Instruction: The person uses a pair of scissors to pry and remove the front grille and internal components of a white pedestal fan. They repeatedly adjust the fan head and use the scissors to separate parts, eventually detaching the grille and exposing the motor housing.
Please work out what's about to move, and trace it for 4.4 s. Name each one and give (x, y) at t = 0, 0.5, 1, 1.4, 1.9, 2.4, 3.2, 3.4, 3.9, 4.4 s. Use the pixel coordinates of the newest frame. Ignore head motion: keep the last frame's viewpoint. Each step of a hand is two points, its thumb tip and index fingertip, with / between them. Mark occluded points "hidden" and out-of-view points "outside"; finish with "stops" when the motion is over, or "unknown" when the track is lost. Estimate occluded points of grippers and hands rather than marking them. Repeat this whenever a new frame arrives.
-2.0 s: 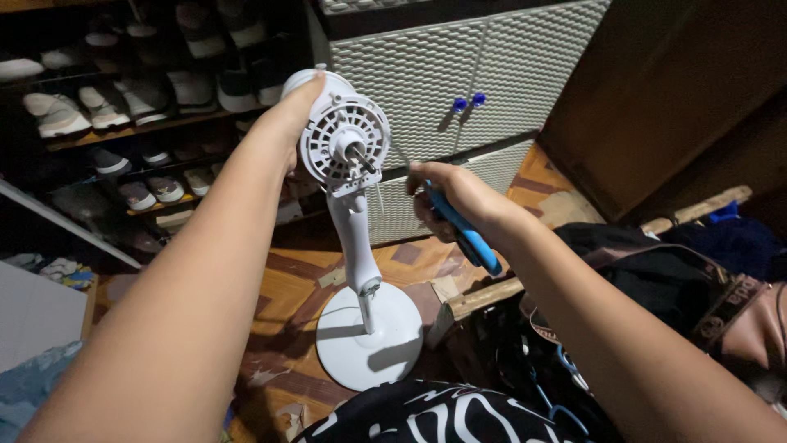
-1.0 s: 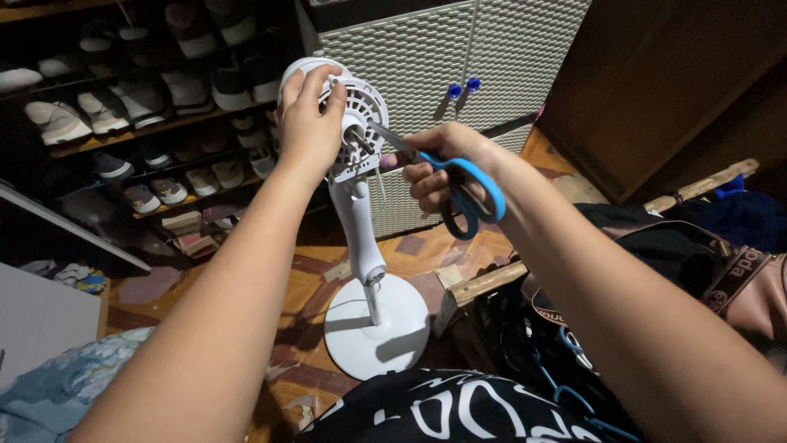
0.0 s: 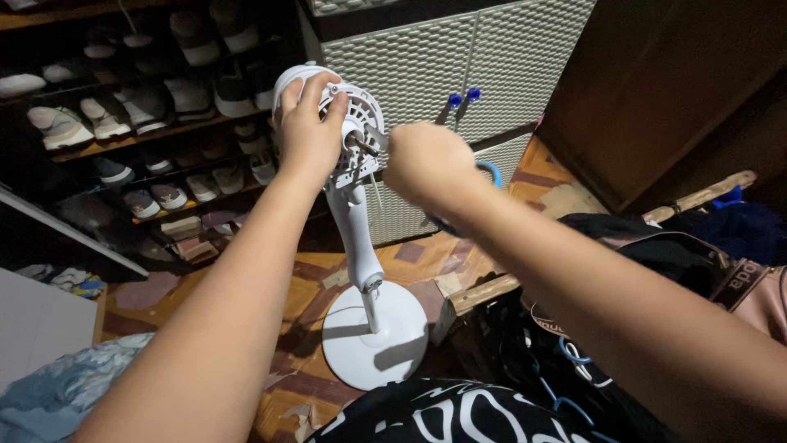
blue-handled scissors: (489, 174) (477, 176) (437, 233) (407, 188) (416, 177) (416, 179) (434, 180) (428, 183) (431, 188) (436, 187)
left hand: (343, 98)/(336, 81) (334, 101)/(299, 66) (385, 140)/(408, 142) (378, 145)/(377, 141) (378, 142)/(391, 153) (405, 148)/(404, 157) (309, 163)/(309, 176) (323, 108)/(305, 85) (348, 103)/(337, 86) (353, 102)/(352, 89)
right hand: (404, 168)/(407, 166) (413, 171)/(408, 172) (387, 164)/(402, 172) (436, 158)/(431, 202) (411, 205)/(441, 205) (430, 207)/(436, 175) (450, 192)/(446, 204) (447, 186)/(435, 199) (442, 199)/(432, 210) (457, 191)/(441, 207)

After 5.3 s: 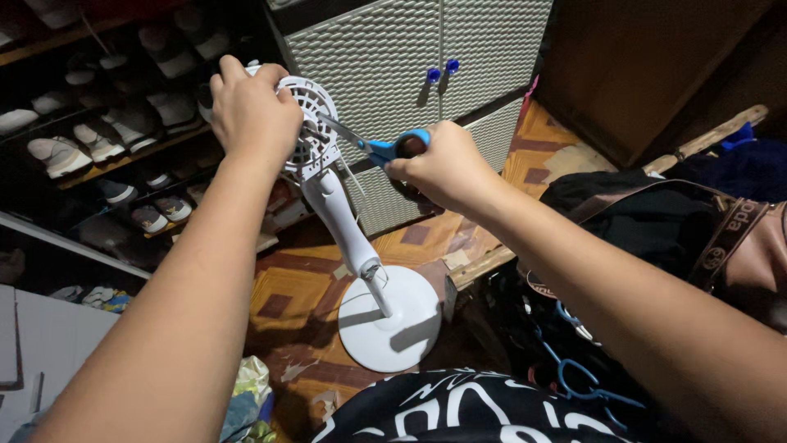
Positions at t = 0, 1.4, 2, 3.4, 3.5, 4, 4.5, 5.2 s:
blue-handled scissors: (380, 150) (376, 131) (378, 134) (367, 169) (365, 162) (374, 157) (367, 169) (384, 162)
white pedestal fan: (309, 149) (290, 149) stops
left hand: (285, 93)/(285, 81) (338, 126)/(350, 146) (358, 130)/(362, 120) (336, 136)/(360, 132) (331, 130)/(366, 133) (360, 133)/(369, 132) (337, 128)/(360, 131) (363, 141)/(375, 139)
right hand: (390, 170)/(406, 179) (403, 163)/(370, 140) (418, 157)/(439, 97) (383, 168)/(374, 182) (387, 178)/(391, 170) (415, 216)/(368, 186) (390, 164)/(384, 171) (397, 218)/(403, 161)

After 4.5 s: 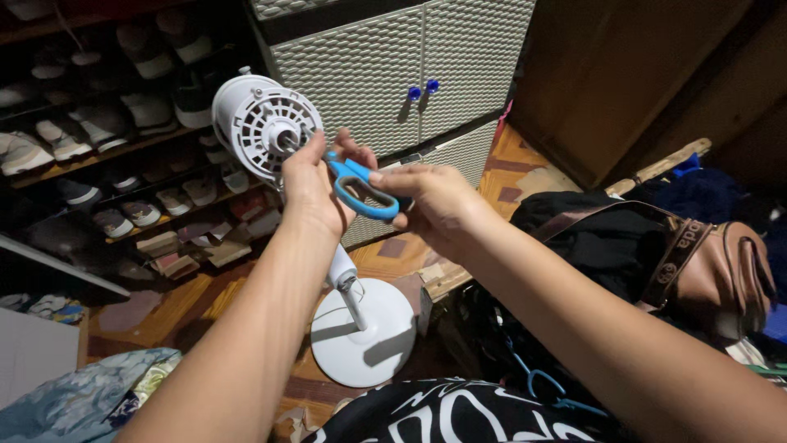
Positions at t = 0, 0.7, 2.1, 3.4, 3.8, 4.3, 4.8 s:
blue-handled scissors: (349, 176) (365, 172) (344, 186) (368, 173) stops
left hand: (320, 136)/(343, 139) (345, 150)/(357, 149) (313, 145)/(346, 144) (346, 146)/(354, 164) (354, 153)/(361, 151) (355, 150)/(362, 157) (349, 160)/(357, 149)
right hand: (372, 171)/(366, 178) (378, 222)/(385, 167) (365, 200)/(367, 207) (383, 192)/(392, 140) (352, 226)/(365, 159) (367, 213)/(393, 167) (356, 229)/(375, 144)

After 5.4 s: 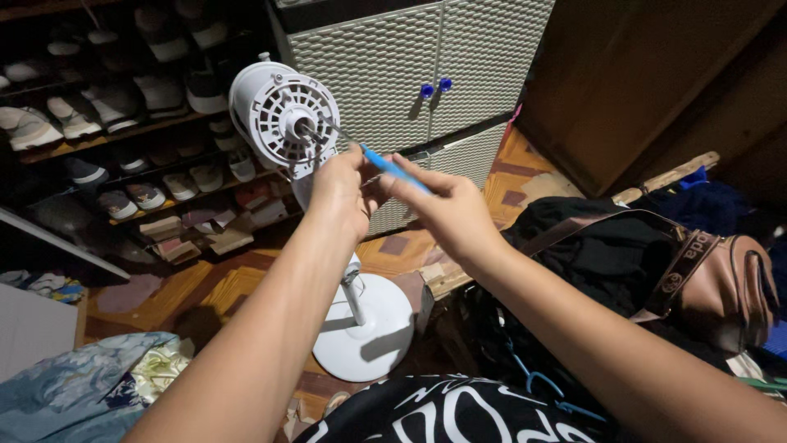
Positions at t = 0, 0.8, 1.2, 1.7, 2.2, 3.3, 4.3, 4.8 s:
blue-handled scissors: (381, 164) (368, 179) (379, 165) (378, 183) (378, 211) (368, 181) stops
left hand: (358, 144)/(371, 152) (325, 139)/(365, 144) (370, 133)/(377, 154) (354, 155)/(376, 152) (366, 179)/(383, 179) (233, 66)/(287, 88) (257, 65)/(288, 79) (242, 73)/(231, 82)
right hand: (387, 181)/(388, 165) (388, 181)/(375, 188) (387, 184)/(396, 140) (400, 182)/(404, 165) (378, 238)/(393, 219) (323, 111)/(323, 117) (330, 113)/(326, 109) (332, 119)/(332, 117)

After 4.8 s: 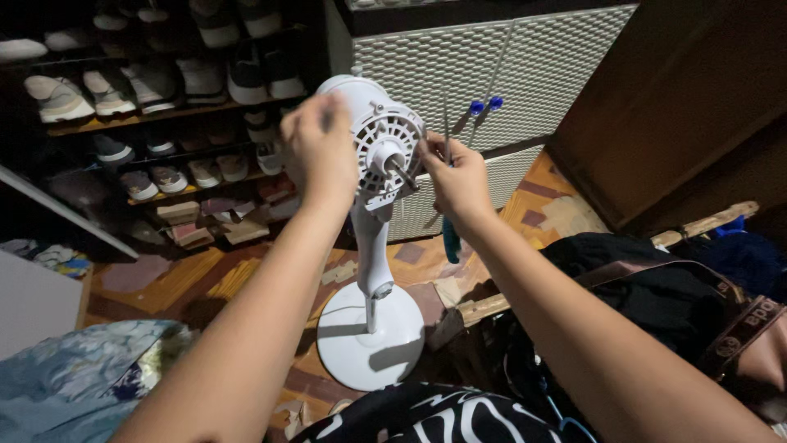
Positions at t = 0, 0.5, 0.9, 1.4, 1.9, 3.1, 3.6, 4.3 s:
blue-handled scissors: (449, 219) (445, 227) (448, 237) (452, 260) (436, 261) (448, 277) (448, 290) (451, 247)
white pedestal fan: (378, 175) (383, 184) (382, 193) (381, 206) (373, 193) (384, 204) (399, 193) (388, 170)
left hand: (343, 96)/(322, 99) (376, 118)/(364, 119) (370, 144)/(340, 126) (364, 164)/(328, 163) (356, 193)/(348, 209) (379, 231)/(356, 239) (389, 216)/(374, 208) (346, 125)/(345, 157)
right hand: (422, 151)/(417, 146) (410, 167)/(416, 159) (409, 174)/(420, 167) (418, 211)/(413, 203) (414, 204)/(408, 207) (425, 220)/(421, 213) (414, 218)/(430, 197) (429, 181)/(443, 165)

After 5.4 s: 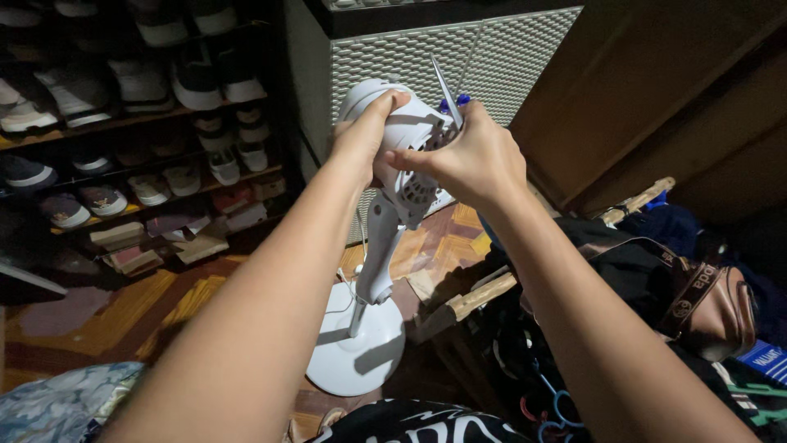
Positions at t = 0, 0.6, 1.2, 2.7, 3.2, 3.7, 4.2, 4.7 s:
blue-handled scissors: (456, 121) (509, 219) (461, 258) (390, 248) (436, 209) (444, 218) (435, 273) (443, 259)
white pedestal fan: (403, 172) (400, 165) (396, 181) (344, 176) (385, 163) (381, 183) (375, 198) (367, 198)
left hand: (402, 97)/(391, 112) (393, 92)/(382, 108) (375, 110)/(399, 139) (309, 124)/(347, 132) (388, 129)/(391, 130) (400, 168)/(386, 156) (309, 180)/(265, 182) (321, 159)/(292, 160)
right hand: (396, 162)/(465, 128) (418, 145)/(449, 120) (439, 192)/(442, 186) (367, 189)/(351, 201) (393, 177)/(387, 190) (408, 195)/(400, 203) (475, 184)/(447, 197) (428, 148)/(407, 173)

